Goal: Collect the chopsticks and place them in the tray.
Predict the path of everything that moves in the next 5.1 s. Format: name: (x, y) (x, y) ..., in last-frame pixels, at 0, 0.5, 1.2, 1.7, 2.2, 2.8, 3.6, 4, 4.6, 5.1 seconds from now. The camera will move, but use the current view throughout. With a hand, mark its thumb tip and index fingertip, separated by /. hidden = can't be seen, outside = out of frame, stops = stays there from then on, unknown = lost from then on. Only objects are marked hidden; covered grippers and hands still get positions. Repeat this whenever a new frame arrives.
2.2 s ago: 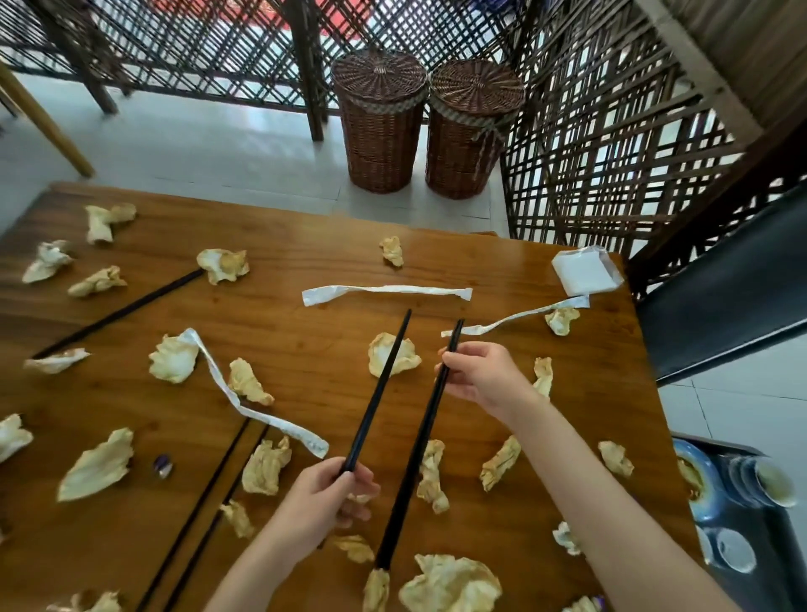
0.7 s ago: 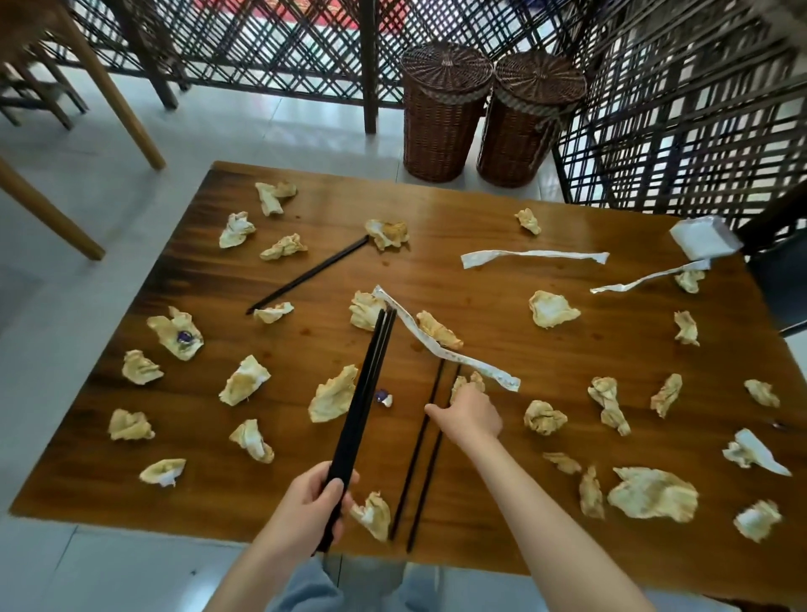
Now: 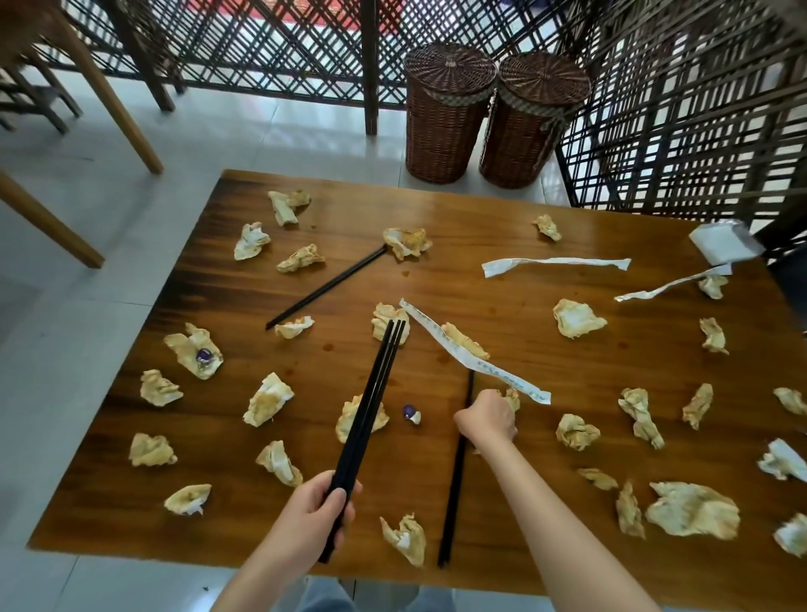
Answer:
bundle of black chopsticks: (362, 435) (377, 414) (393, 412) (402, 414) (415, 413) (387, 444) (236, 328) (235, 308) (225, 299) (305, 296)
pair of black chopsticks: (458, 467) (410, 411) (405, 413) hidden hidden hidden hidden hidden hidden hidden
pair of black chopsticks: (327, 288) (327, 288) (327, 288) (327, 288) (327, 288) (327, 288) (327, 288) (335, 288) (340, 237) (371, 298)
bent white chopstick wrapper: (469, 358) (474, 310) (467, 311) (469, 310) (465, 304) (481, 318) (459, 314) stops
left hand: (345, 485)/(362, 492) (360, 465)/(377, 467) (383, 454)/(400, 451) (394, 462)/(403, 434) (410, 471)/(417, 457) (390, 502)/(396, 485) (237, 376)/(247, 366) (242, 356)/(251, 344) (232, 350)/(239, 335) (303, 358)/(312, 345)
right hand: (465, 414)/(470, 411) (427, 358)/(429, 353) (419, 355)/(423, 347) (422, 359)/(421, 352) (436, 343)/(438, 338) (449, 327)/(446, 326) (335, 290)/(316, 278) (317, 299)/(309, 296) (328, 230)/(313, 219) (369, 253)/(369, 247)

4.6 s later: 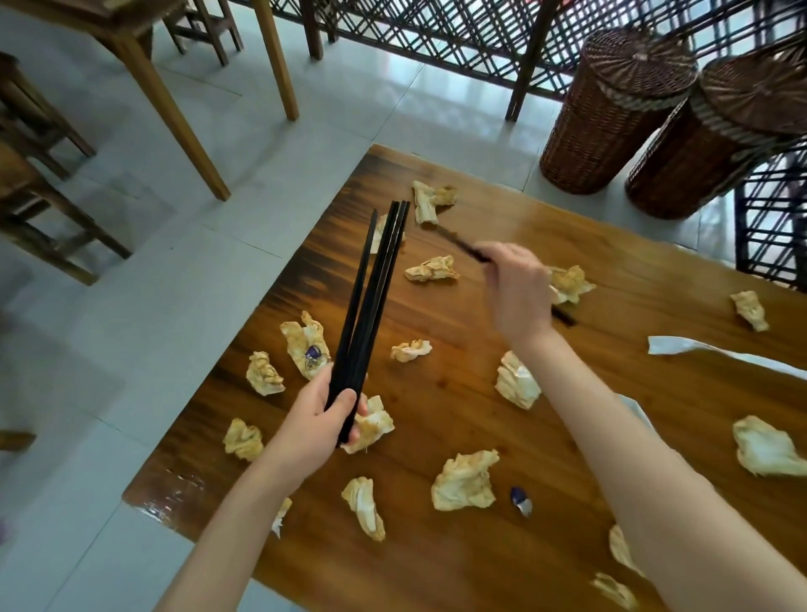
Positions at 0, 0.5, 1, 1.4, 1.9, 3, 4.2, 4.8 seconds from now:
bundle of black chopsticks: (366, 322) (471, 364) (536, 476) (606, 569) outside outside outside outside
pair of black chopsticks: (502, 271) (538, 376) (554, 464) (613, 559) hidden hidden hidden hidden
left hand: (359, 384)/(370, 369) (447, 439)/(460, 423) (492, 538)/(515, 520) outside/(574, 611) outside outside outside outside
right hand: (495, 264)/(480, 245) (561, 325)/(559, 314) (598, 417)/(595, 400) (667, 506)/(660, 479) outside outside outside outside

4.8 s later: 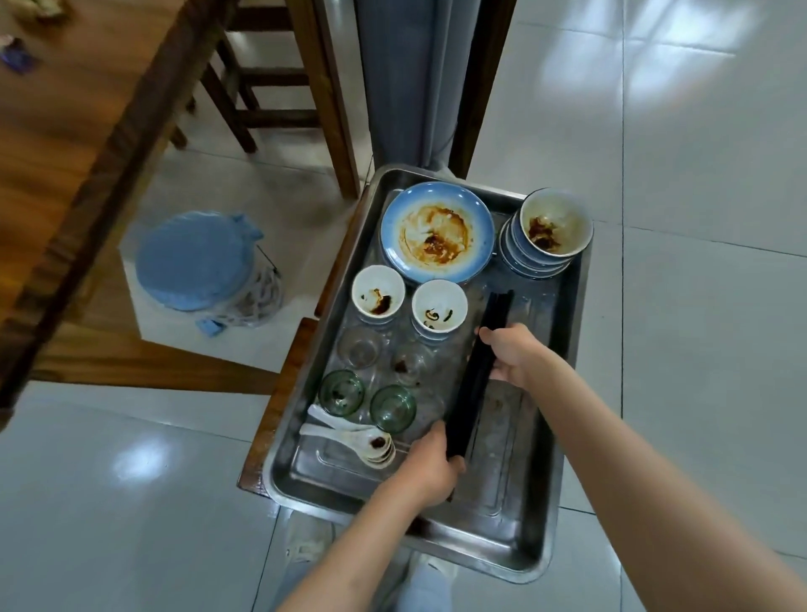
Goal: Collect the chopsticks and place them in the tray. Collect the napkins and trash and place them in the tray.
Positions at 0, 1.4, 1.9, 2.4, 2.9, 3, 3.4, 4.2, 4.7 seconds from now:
bundle of black chopsticks: (473, 385) (460, 389) (451, 420) stops
left hand: (461, 454)/(451, 438) (432, 453)/(434, 416) (431, 456)/(440, 419) (377, 408)/(396, 367) unknown
right hand: (477, 332)/(481, 333) (487, 360)/(494, 355) (484, 354)/(491, 349) (474, 286)/(467, 268) outside unknown

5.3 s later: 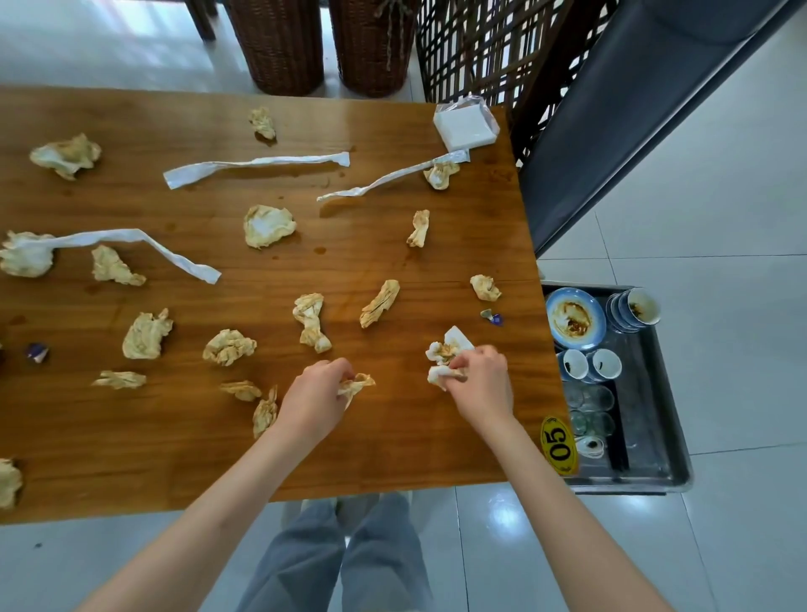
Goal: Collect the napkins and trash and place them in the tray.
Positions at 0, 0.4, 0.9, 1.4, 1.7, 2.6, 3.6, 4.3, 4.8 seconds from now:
large stained napkin: (354, 385) (355, 365) (363, 361) (355, 358) (352, 360) (325, 320) (399, 314) (351, 272) (351, 238)
small white stained napkin: (443, 376) (439, 356) (483, 302) (476, 302) (502, 287) (480, 306) (473, 313) (424, 233) (410, 231)
small balled napkin: (485, 288) (485, 288) (484, 286) (469, 290) (498, 278) (478, 295) (469, 302) hidden hidden
twisted stained napkin: (310, 322) (310, 322) (310, 322) (310, 322) (310, 322) (310, 303) hidden hidden hidden
rolled stained napkin: (380, 303) (380, 303) (380, 303) (380, 303) (380, 303) (380, 303) (397, 294) hidden hidden
left hand: (346, 390)/(354, 371) (350, 367)/(357, 348) (360, 360)/(365, 339) (352, 358)/(356, 340) (350, 360)/(354, 341) (326, 321)/(322, 301) (384, 320)/(389, 282) (331, 279)/(330, 227) (329, 239)/(331, 188)
right hand: (440, 373)/(450, 364) (439, 355)/(443, 345) (491, 302)/(491, 272) (481, 306)/(477, 280) (499, 296)/(505, 275) (485, 319)/(483, 297) (481, 327)/(473, 295) (425, 238)/(432, 206) (407, 235)/(422, 207)

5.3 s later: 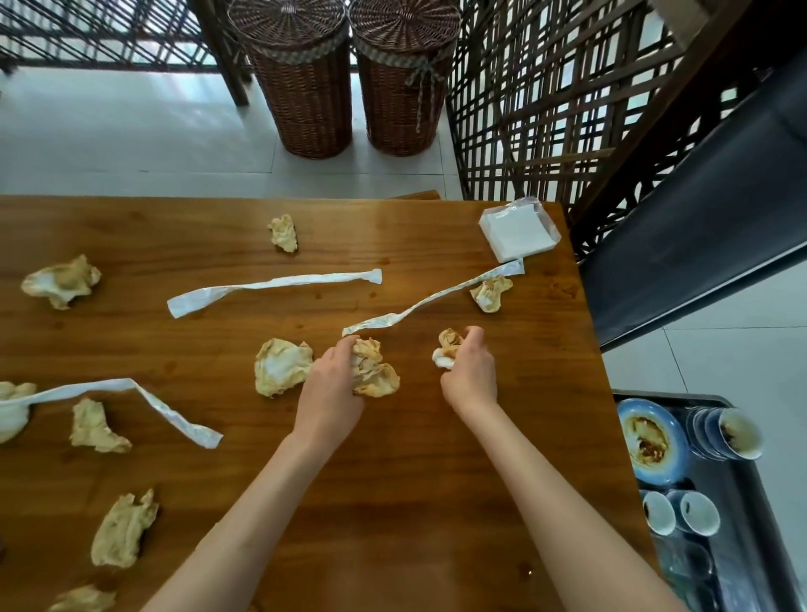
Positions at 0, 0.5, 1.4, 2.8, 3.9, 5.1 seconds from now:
large stained napkin: (373, 371) (314, 370) (303, 352) (302, 241) (439, 370) outside
small white stained napkin: (446, 353) (474, 331) (461, 304) (450, 303) (563, 414) outside
small crumpled stained napkin: (490, 294) (490, 294) (458, 295) hidden hidden hidden
thin white chopstick wrapper: (435, 297) (435, 297) (414, 287) (393, 284) (511, 390) outside
long white chopstick wrapper: (275, 283) (275, 283) (275, 283) (303, 224) (463, 342) outside
left hand: (351, 391)/(351, 329) (298, 390)/(290, 345) (286, 368)/(279, 328) (297, 253)/(268, 216) (443, 381)/(434, 334) outside
right hand: (449, 372)/(464, 332) (475, 350)/(485, 309) (474, 311)/(464, 281) (453, 312)/(452, 287) (565, 427)/(564, 387) outside

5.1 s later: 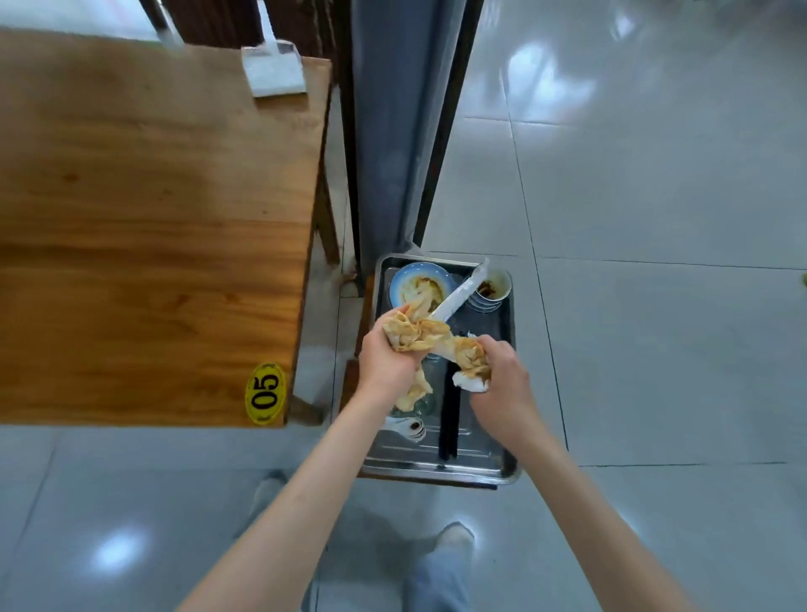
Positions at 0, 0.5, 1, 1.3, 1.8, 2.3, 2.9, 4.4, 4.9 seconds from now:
large stained napkin: (414, 331) (457, 379) (465, 394) (481, 392) (473, 396) (474, 380) (474, 373) (476, 361) (476, 361)
small white stained napkin: (470, 363) (516, 390) (507, 374) (501, 368) (497, 367) (492, 363) (491, 363) (490, 365) hidden
thin white chopstick wrapper: (441, 348) (494, 376) (481, 344) (479, 341) (486, 333) (483, 330) stops
long white chopstick wrapper: (454, 299) (480, 350) (483, 370) (494, 374) (487, 376) (491, 357) (499, 347) (502, 333) (502, 333)
left hand: (435, 341)/(415, 309) (461, 380)/(449, 374) (463, 401)/(454, 395) (478, 405)/(470, 395) (475, 411)/(447, 388) (484, 401)/(454, 376) (461, 388)/(453, 378) (463, 387)/(452, 363) (447, 387)/(453, 372)
right hand: (472, 384)/(460, 352) (513, 402)/(510, 392) (500, 384)/(498, 380) (497, 381)/(494, 374) (493, 379)/(494, 380) (483, 369)/(497, 367) (489, 378)/(493, 377) (502, 360)/(504, 357) (485, 369)/(478, 363)

